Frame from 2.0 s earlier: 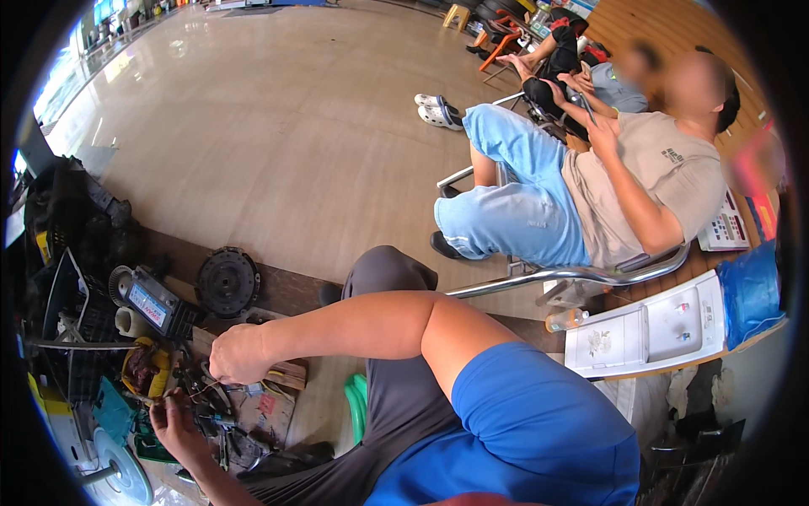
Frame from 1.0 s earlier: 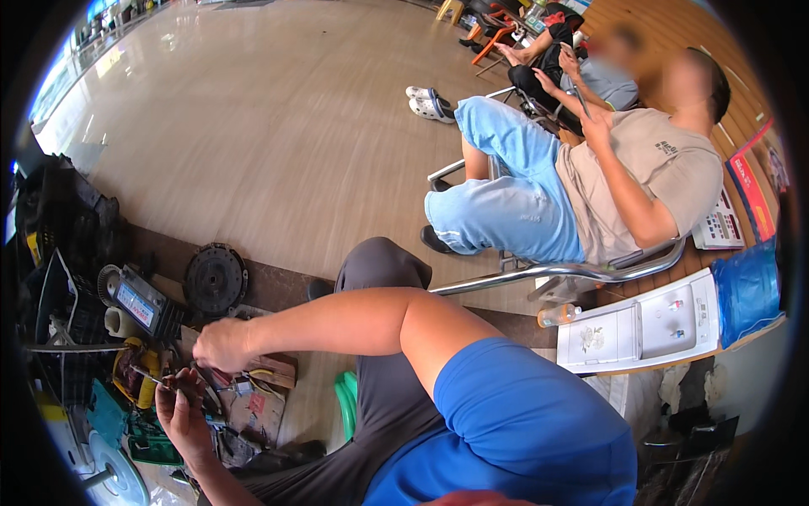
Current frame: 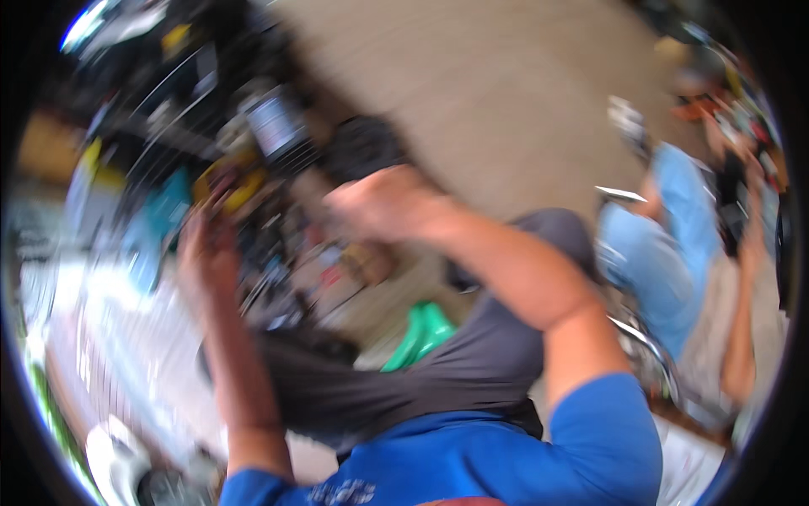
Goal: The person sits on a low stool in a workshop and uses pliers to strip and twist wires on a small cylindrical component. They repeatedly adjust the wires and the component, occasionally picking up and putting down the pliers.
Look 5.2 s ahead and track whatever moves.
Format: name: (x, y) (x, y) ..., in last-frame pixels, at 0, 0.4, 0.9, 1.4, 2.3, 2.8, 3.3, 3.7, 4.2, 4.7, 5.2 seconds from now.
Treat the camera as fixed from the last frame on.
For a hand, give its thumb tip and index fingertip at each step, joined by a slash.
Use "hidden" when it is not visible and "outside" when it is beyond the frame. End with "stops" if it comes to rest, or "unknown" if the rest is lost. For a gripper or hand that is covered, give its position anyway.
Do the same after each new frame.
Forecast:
small motor armature with copper windings: (210, 210) (202, 221) (271, 209) (250, 212) (280, 219) (278, 221) (210, 220) (241, 226) (277, 221) (282, 216) (184, 220)
left hand: (203, 216)/(210, 201) (202, 220)/(202, 210) (266, 224)/(270, 200) (264, 219)/(247, 204) (277, 227)/(271, 208) (292, 233)/(278, 211) (204, 219)/(207, 206) (257, 229)/(248, 214) (282, 231)/(282, 212) (298, 222)/(290, 211) (203, 212)/(197, 202)
right hand: (358, 211)/(350, 206) (372, 194)/(362, 162) (309, 226)/(305, 225) (320, 229)/(323, 227) (313, 243)/(304, 226) (325, 197)/(325, 191) (344, 202)/(344, 199) (336, 232)/(322, 203) (316, 235)/(320, 236) (335, 207)/(341, 206) (361, 201)/(368, 195)

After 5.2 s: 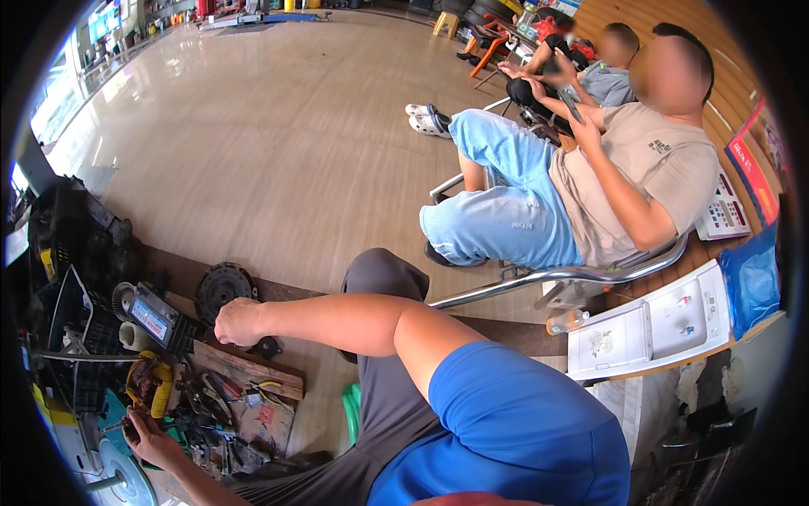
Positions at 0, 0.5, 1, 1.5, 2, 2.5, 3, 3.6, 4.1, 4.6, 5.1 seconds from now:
small motor armature with copper windings: (131, 426) (191, 385) (189, 382) (170, 392) (136, 421) (183, 388) (180, 388) (141, 409) (128, 433) (115, 449) (128, 466)
left hand: (139, 414)/(131, 409) (199, 386)/(187, 377) (203, 388)/(193, 374) (179, 390)/(171, 385) (135, 417)/(129, 412) (188, 390)/(178, 376) (193, 394)/(180, 373) (141, 409)/(136, 401) (124, 433)/(118, 423) (124, 460)/(112, 450) (125, 468)/(117, 460)
right hand: (226, 348)/(230, 341) (221, 396)/(227, 400) (214, 361)/(218, 363) (216, 362)/(215, 359) (235, 332)/(229, 323) (219, 391)/(219, 396) (205, 374)/(212, 380) (215, 357)/(216, 354) (236, 296)/(236, 296) (248, 242)/(251, 243) (267, 215)/(268, 210)

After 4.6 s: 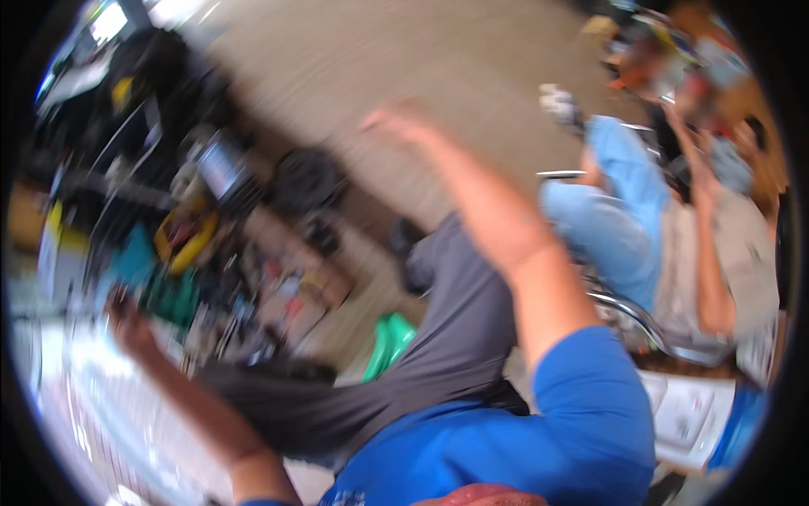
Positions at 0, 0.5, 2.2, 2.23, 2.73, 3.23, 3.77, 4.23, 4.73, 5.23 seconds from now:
small motor armature with copper windings: (120, 306) (125, 327) (175, 274) (175, 272) (222, 268) (229, 265) (176, 270) (215, 260) (224, 268) (181, 274)
left hand: (125, 319)/(116, 307) (122, 328)/(117, 318) (165, 272)/(166, 262) (169, 271)/(169, 261) (232, 277)/(215, 255) (239, 277)/(224, 250) (165, 269)/(169, 256) (216, 262)/(206, 250) (242, 278)/(228, 253) (171, 273)/(174, 264)
right hand: (356, 142)/(358, 144) (387, 123)/(388, 119) (309, 187)/(307, 180) (313, 193)/(307, 182) (259, 264)/(253, 265) (255, 223)/(255, 220) (293, 193)/(294, 187) (280, 259)/(252, 229) (259, 249)/(259, 252) (282, 221)/(282, 220)

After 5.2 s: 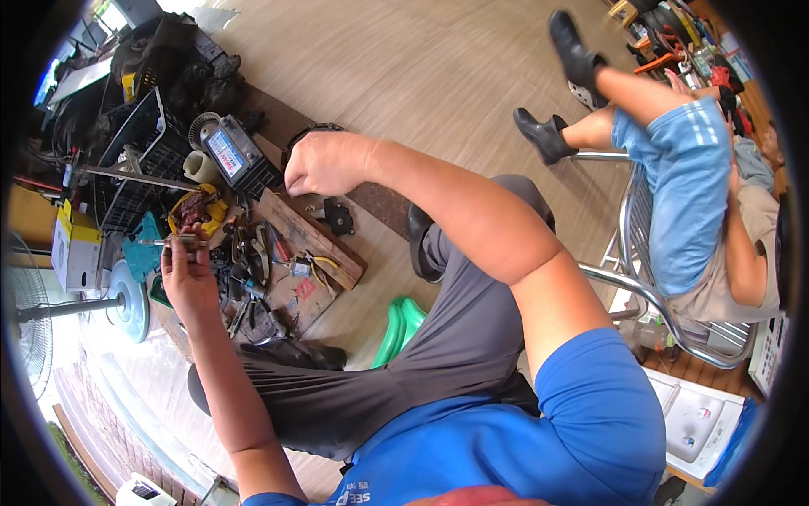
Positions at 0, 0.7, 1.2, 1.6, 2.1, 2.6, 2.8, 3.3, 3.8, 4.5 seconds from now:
small motor armature with copper windings: (186, 244) (221, 240) (239, 243) (189, 237) (165, 245) (235, 234) (237, 241) (184, 243) (235, 230) (196, 238)
left hand: (175, 244)/(179, 233) (221, 248)/(216, 224) (255, 253)/(240, 223) (206, 233)/(185, 228) (161, 245)/(160, 229) (241, 248)/(230, 223) (250, 256)/(235, 229) (180, 240)/(176, 230) (246, 237)/(237, 217) (212, 230)/(205, 223)
right hand: (295, 190)/(296, 189) (283, 232)/(263, 190) (274, 209)/(279, 209) (281, 222)/(285, 219) (317, 160)/(312, 152) (273, 243)/(262, 245) (272, 222)/(267, 222) (295, 189)/(292, 187) (279, 253)/(280, 239) (286, 202)/(301, 194)

